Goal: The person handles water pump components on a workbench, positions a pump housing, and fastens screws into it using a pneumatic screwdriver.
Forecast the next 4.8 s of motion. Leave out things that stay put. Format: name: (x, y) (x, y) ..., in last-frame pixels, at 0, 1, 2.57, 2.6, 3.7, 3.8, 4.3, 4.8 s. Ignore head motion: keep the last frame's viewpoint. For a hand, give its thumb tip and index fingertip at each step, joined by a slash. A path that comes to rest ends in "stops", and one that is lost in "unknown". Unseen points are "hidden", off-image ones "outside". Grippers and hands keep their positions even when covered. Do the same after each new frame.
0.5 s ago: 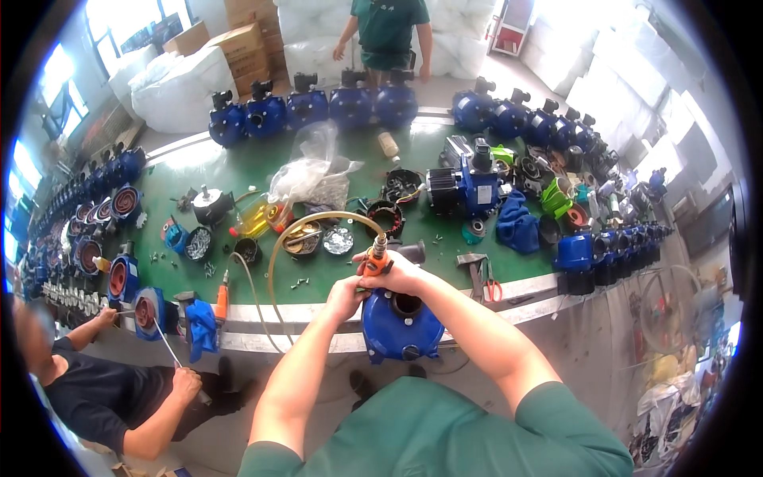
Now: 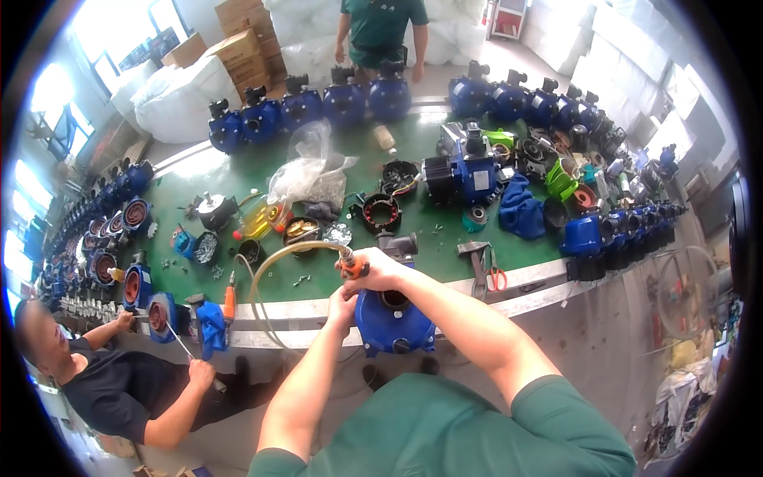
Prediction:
orange pneumatic screwdriver: (353, 270) (431, 256) (458, 316) (457, 317) (438, 331) (439, 329) (378, 315) (282, 288)
left hand: (363, 292)/(362, 287) (399, 346)/(369, 311) (404, 341)/(372, 306) (404, 341)/(373, 306) (405, 337)/(376, 306) (407, 335)/(377, 304) (405, 354)/(386, 337) (300, 309)/(291, 310)
right hand: (349, 290)/(343, 273) (414, 271)/(410, 261) (437, 328)/(432, 314) (436, 330)/(432, 318) (423, 339)/(422, 336) (423, 335)/(421, 332) (364, 332)/(350, 310) (379, 295)/(380, 274)

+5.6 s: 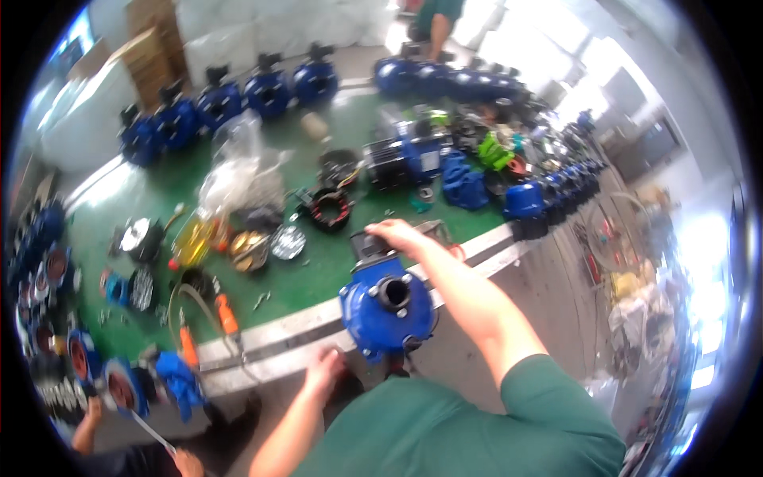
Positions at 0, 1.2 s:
blue water pump: (386, 304) (513, 342)
left hand: (335, 352)/(338, 349) (495, 300)/(482, 297)
right hand: (367, 228)/(371, 232) (554, 356)/(548, 344)

